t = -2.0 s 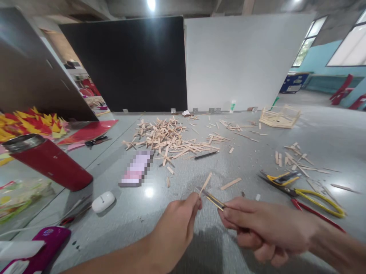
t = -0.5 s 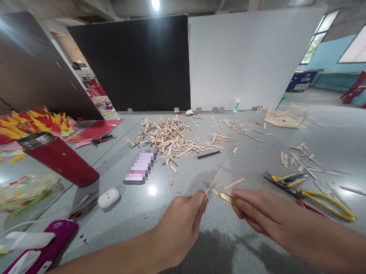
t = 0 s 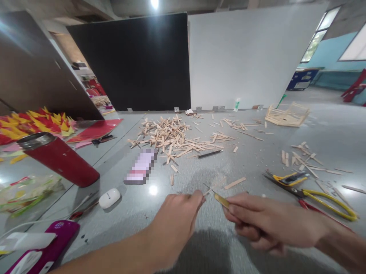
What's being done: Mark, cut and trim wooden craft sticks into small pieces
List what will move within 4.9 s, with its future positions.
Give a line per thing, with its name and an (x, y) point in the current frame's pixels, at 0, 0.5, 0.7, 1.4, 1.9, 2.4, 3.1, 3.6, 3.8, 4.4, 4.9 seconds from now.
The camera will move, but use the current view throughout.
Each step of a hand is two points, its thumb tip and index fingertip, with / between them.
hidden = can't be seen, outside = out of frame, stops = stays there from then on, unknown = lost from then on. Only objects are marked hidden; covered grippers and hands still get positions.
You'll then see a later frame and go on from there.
slotted wooden craft stick: (208, 192) (210, 189) (208, 190) (209, 183) (212, 187) (207, 184) (215, 225) (212, 219) (191, 210) (197, 212) (208, 211)
slim brass craft knife: (228, 205) (214, 211) (215, 210) (231, 207) (240, 208) (219, 203) (230, 242) (243, 233) (255, 197) (240, 187) (239, 200)
left hand: (189, 205)/(198, 212) (182, 208)/(191, 213) (184, 210)/(194, 216) (210, 192)/(197, 219) (214, 197)/(199, 225) (215, 198)/(209, 222) (240, 253)/(216, 223) (229, 235)/(210, 211) (209, 201)/(197, 193) (205, 195)/(197, 200) (211, 213)/(200, 213)
right hand: (216, 217)/(233, 231) (213, 192)/(218, 224) (202, 217)/(215, 231) (224, 204)/(227, 225) (235, 202)/(231, 214) (208, 214)/(210, 228) (238, 252)/(259, 257) (251, 235)/(270, 247) (252, 203)/(268, 212) (235, 188)/(241, 199) (239, 201)/(228, 199)

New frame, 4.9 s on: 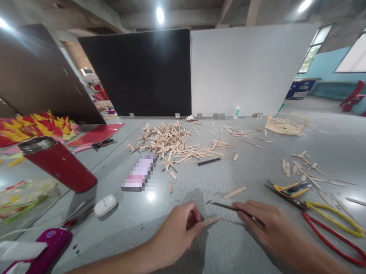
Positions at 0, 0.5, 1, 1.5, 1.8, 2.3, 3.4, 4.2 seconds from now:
slim brass craft knife: (239, 211) (236, 226) (230, 227) (226, 225) (228, 223) (226, 225) (227, 229) (222, 228)
left hand: (210, 224)/(199, 224) (205, 222)/(202, 228) (203, 220)/(201, 229) (201, 225)/(199, 233) (202, 224)/(200, 233) (199, 226)/(197, 233) (198, 226)/(200, 239) (197, 225)/(201, 241)
right hand: (239, 212)/(228, 210) (245, 232)/(225, 217) (250, 232)/(228, 222) (248, 232)/(228, 220) (251, 228)/(229, 221) (251, 232)/(229, 222) (240, 224)/(236, 231) (238, 222)/(236, 232)

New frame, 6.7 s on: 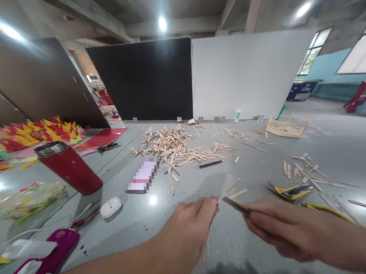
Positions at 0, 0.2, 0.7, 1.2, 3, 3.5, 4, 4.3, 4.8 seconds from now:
slotted wooden craft stick: (226, 193) (226, 183) (228, 184) (222, 185) (219, 186) (214, 184) (214, 187) (217, 185) (216, 184)
slim brass craft knife: (242, 209) (237, 218) (230, 208) (237, 201) (228, 207) (220, 201) (219, 204) (227, 194) (223, 198)
left hand: (206, 208)/(214, 218) (209, 199)/(215, 209) (209, 200)/(216, 212) (209, 208)/(218, 218) (194, 207)/(205, 213) (185, 213)/(201, 208) (199, 212)/(206, 215) (194, 201)/(204, 209) (189, 209)/(204, 208)
right hand: (236, 222)/(248, 246) (230, 212)/(231, 235) (224, 223)/(229, 235) (227, 211)/(236, 229) (220, 202)/(233, 229) (221, 200)/(228, 226) (213, 203)/(220, 231) (220, 200)/(233, 217) (217, 197)/(226, 220)

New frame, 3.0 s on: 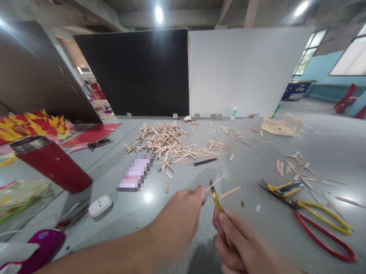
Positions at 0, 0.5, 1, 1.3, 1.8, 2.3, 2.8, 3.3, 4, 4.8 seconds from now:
slotted wooden craft stick: (213, 185) (209, 183) (208, 186) (211, 183) (210, 183) (214, 174) (215, 176) (215, 198) (205, 193) (211, 202)
slim brass craft knife: (220, 210) (211, 204) (210, 206) (220, 196) (215, 200) (215, 206) hidden (246, 232) (241, 220) (239, 213)
left hand: (187, 207)/(198, 212) (178, 213)/(195, 207) (192, 211)/(199, 214) (188, 200)/(197, 208) (182, 209)/(198, 206) (196, 195)/(202, 207) (215, 188)/(219, 214) (226, 220)/(224, 198) (217, 194)/(219, 185) (223, 216)/(221, 217)
right hand: (213, 201)/(226, 228) (215, 200)/(221, 226) (206, 203)/(213, 230) (213, 200)/(226, 216) (211, 196)/(219, 220) (205, 200)/(212, 219) (247, 206)/(226, 188) (238, 221)/(247, 241) unknown

